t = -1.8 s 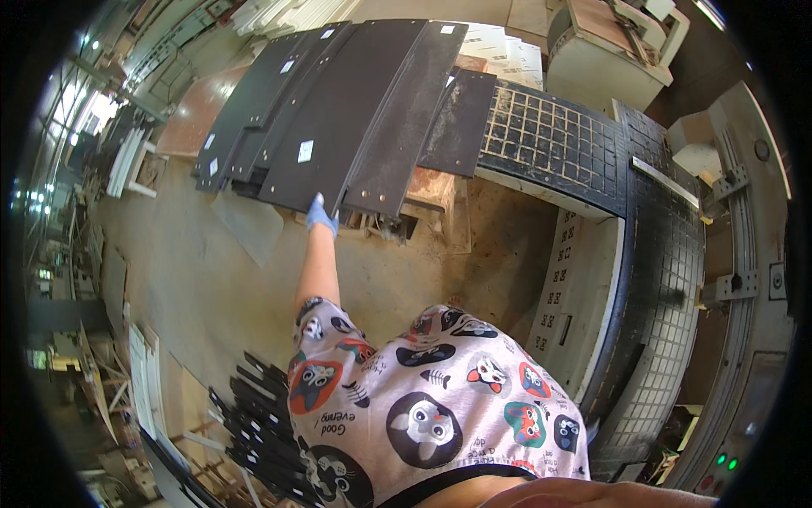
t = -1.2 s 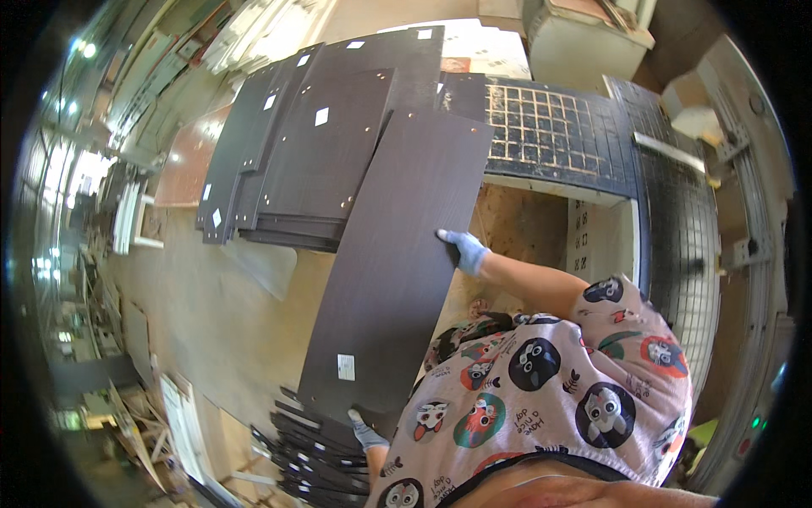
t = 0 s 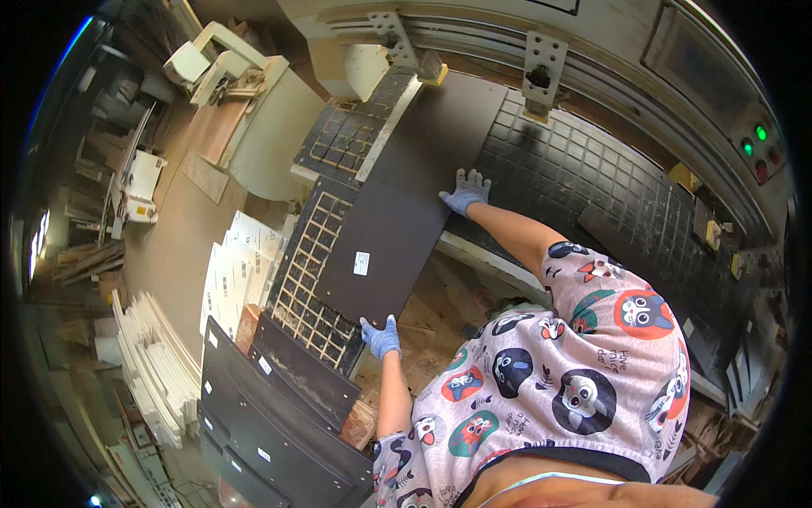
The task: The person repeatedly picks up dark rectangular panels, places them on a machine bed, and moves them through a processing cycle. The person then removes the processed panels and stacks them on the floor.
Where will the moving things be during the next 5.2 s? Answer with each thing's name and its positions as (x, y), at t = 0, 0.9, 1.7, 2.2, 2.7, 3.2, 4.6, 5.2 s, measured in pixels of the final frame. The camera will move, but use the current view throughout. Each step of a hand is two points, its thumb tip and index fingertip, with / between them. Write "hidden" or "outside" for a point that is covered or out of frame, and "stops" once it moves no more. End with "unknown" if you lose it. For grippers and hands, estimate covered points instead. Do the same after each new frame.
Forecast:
long dark panel with white label: (412, 190) (416, 190) (363, 190) stops
small dark panel with drilled holes: hidden (701, 226) (701, 226) (701, 226) (677, 218) (655, 252) (580, 363) (589, 300)
left hand: (392, 316)/(359, 318) (368, 281)/(346, 277) (391, 313)/(372, 303) (461, 292)/(454, 275) (473, 303)/(466, 286) (543, 269)/(550, 247) (566, 331)/(575, 336) (562, 303)/(570, 309)
right hand: (443, 194)/(463, 169) (476, 77)/(502, 56) (539, 195)/(536, 171) (623, 310)/(637, 298) (674, 250)/(689, 236) (646, 276)/(661, 270) (559, 394)/(571, 400) (580, 326)/(583, 319)

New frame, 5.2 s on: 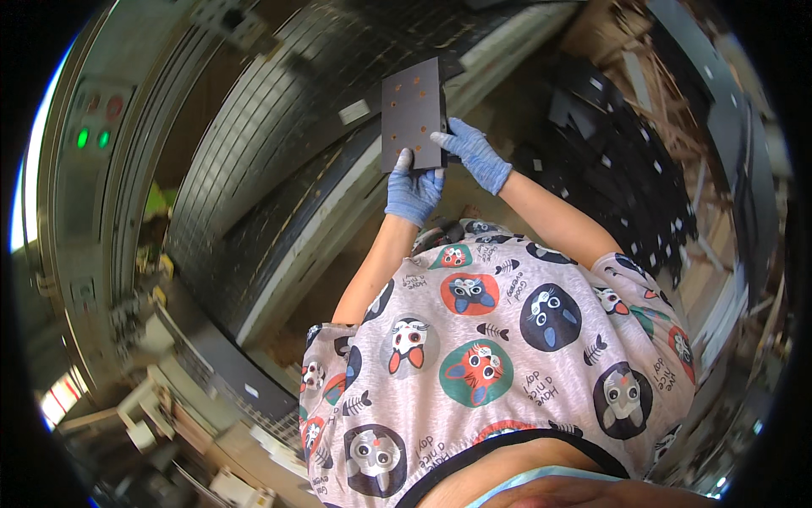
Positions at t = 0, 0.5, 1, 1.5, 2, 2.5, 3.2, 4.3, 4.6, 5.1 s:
long dark panel with white label: (216, 356) (216, 356) (216, 356) (216, 356) (216, 356) (216, 356) (238, 377) (267, 438) (256, 410) (238, 408)
small dark panel with drilled holes: (412, 114) (390, 34) outside outside outside outside hidden hidden hidden hidden
left hand: (403, 150)/(416, 141) (346, 219)/(335, 209) (362, 238)/(354, 232) (372, 236)/(362, 230) (355, 210)/(346, 199) (370, 227)/(363, 221) (291, 349)/(294, 331) (345, 382)/(354, 383) (359, 371)/(359, 375) (295, 401)/(291, 404)
right hand: (435, 135)/(431, 127) (415, 24)/(414, 21) (411, 19)/outside outside unknown

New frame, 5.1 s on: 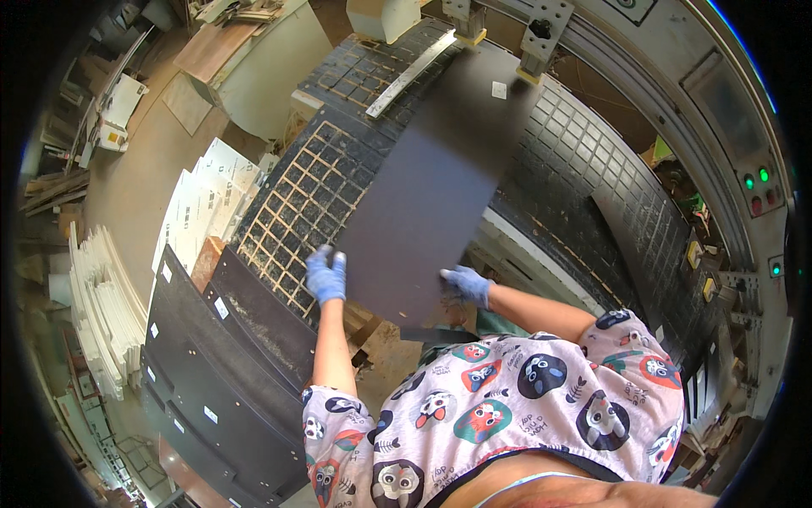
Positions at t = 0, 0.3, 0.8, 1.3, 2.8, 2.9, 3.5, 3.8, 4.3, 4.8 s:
long dark panel with white label: (431, 184) (412, 160) (407, 147) (418, 142) (346, 93) stops
narrow dark strip with white label: (632, 260) (632, 260) (632, 260) (632, 260) (632, 260) (632, 260) (632, 260) (632, 260) (549, 247) (528, 217)
left hand: (342, 254)/(327, 248) (363, 268)/(333, 262) (378, 255)/(348, 252) (376, 154)/(371, 131) (245, 182)/(227, 181) (234, 189)/(215, 191) (352, 103)/(336, 82) (441, 138)/(444, 124) (457, 186)/(464, 174) (447, 180)/(455, 164)
right hand: (441, 272)/(439, 271) (467, 177)/(491, 155) (459, 147)/(481, 126) (533, 127)/(537, 111) (610, 31)/(613, 10) (615, 30)/(618, 10) (565, 128)/(572, 106) (578, 284)/(596, 277) (587, 293)/(600, 275) (579, 252)/(597, 238)

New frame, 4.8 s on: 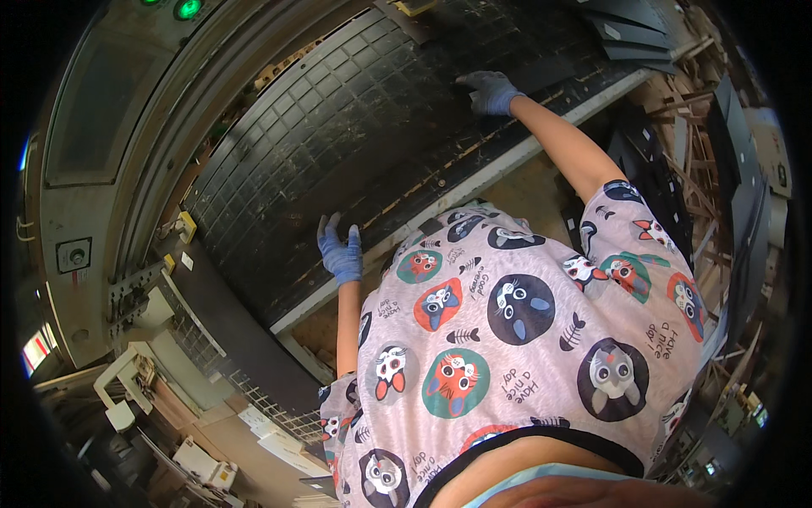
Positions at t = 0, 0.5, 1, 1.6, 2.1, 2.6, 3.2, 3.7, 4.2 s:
small dark panel with drilled holes: (412, 19) outside (458, 7) (459, 56) (496, 132) (468, 141) (485, 176) (491, 188) (511, 278)
narrow dark strip with white label: (419, 146) (419, 146) (419, 146) (419, 146) (385, 117) (282, 115) (296, 109) stops
left hand: (355, 232)/(337, 217) (346, 246)/(316, 246) (338, 254)/(309, 256) (360, 232)/(336, 213) (374, 145)/(362, 124) (317, 83)/(315, 69) (370, 84)/(375, 62) outside (391, 208)/(386, 193)
right hand: (473, 105)/(462, 76) (434, 29)/outside (470, 40)/(475, 17) (469, 84)/(464, 63) (501, 175)/(498, 156) (470, 185)/(469, 172) (500, 207)/(512, 187) (512, 210)/(507, 210) (516, 280)/(512, 285)

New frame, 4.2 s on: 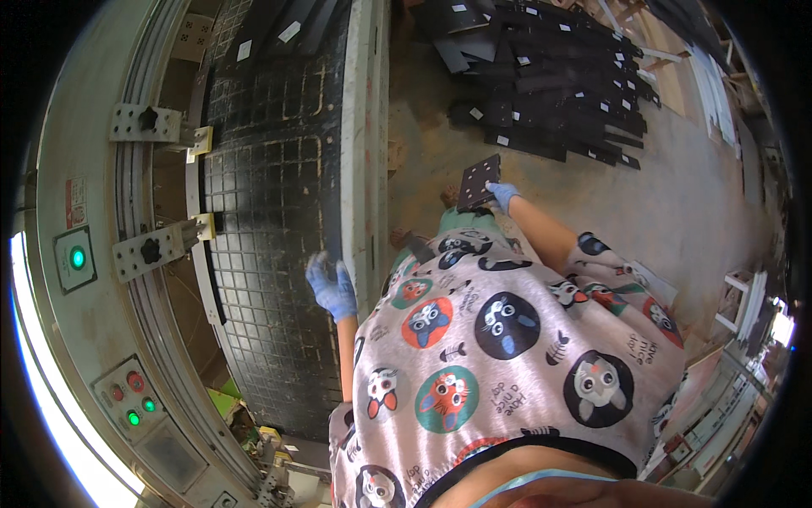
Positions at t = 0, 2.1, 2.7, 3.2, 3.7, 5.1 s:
long dark panel with white label: (304, 455) (304, 455) (304, 455) (267, 475) (258, 419) (666, 16)
left hand: (341, 260)/(326, 252) (407, 292)/(400, 291) (378, 381)/(382, 381) (324, 388)/(326, 383) (336, 360)/(336, 346) (608, 14)/(597, 11)
right hand: (484, 185)/(484, 190) (453, 138)/(452, 133) (382, 166)/(377, 164) (307, 300)/(304, 289) (349, 285)/(353, 262) (657, 67)/(649, 69)

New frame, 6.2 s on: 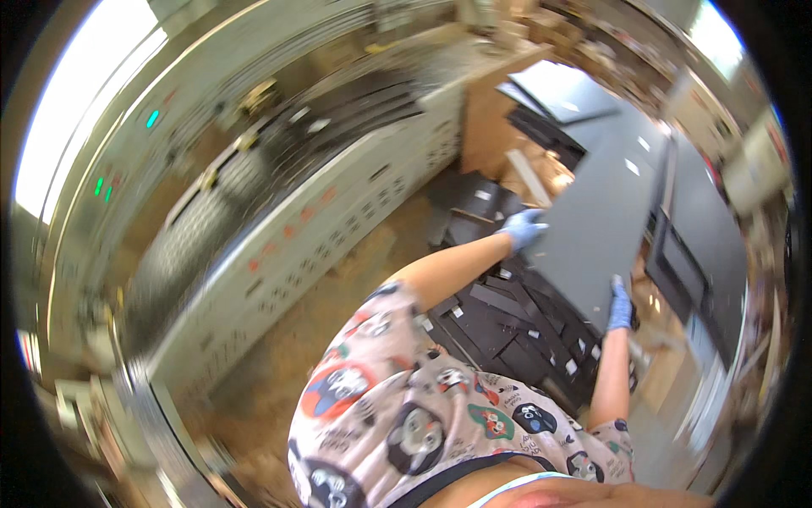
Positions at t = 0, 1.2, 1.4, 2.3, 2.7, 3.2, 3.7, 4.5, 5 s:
wide dark panel with white label: outside outside outside outside outside (207, 457) (152, 405) (152, 372) (143, 373)
left hand: (549, 229)/(543, 213) (309, 424)/(308, 425) (286, 475)/(287, 482) outside outside (239, 502)/(236, 503) (178, 444)/(163, 438) (200, 409)/(181, 381) (95, 280)/(75, 271)
right hand: (618, 274)/(611, 270) (377, 331)/(377, 330) (380, 350)/(381, 347) (277, 394)/(282, 392) (253, 481)/(261, 480) (225, 407)/(235, 409) (204, 418)/(211, 412) (253, 374)/(259, 370) (307, 368)/(312, 363)

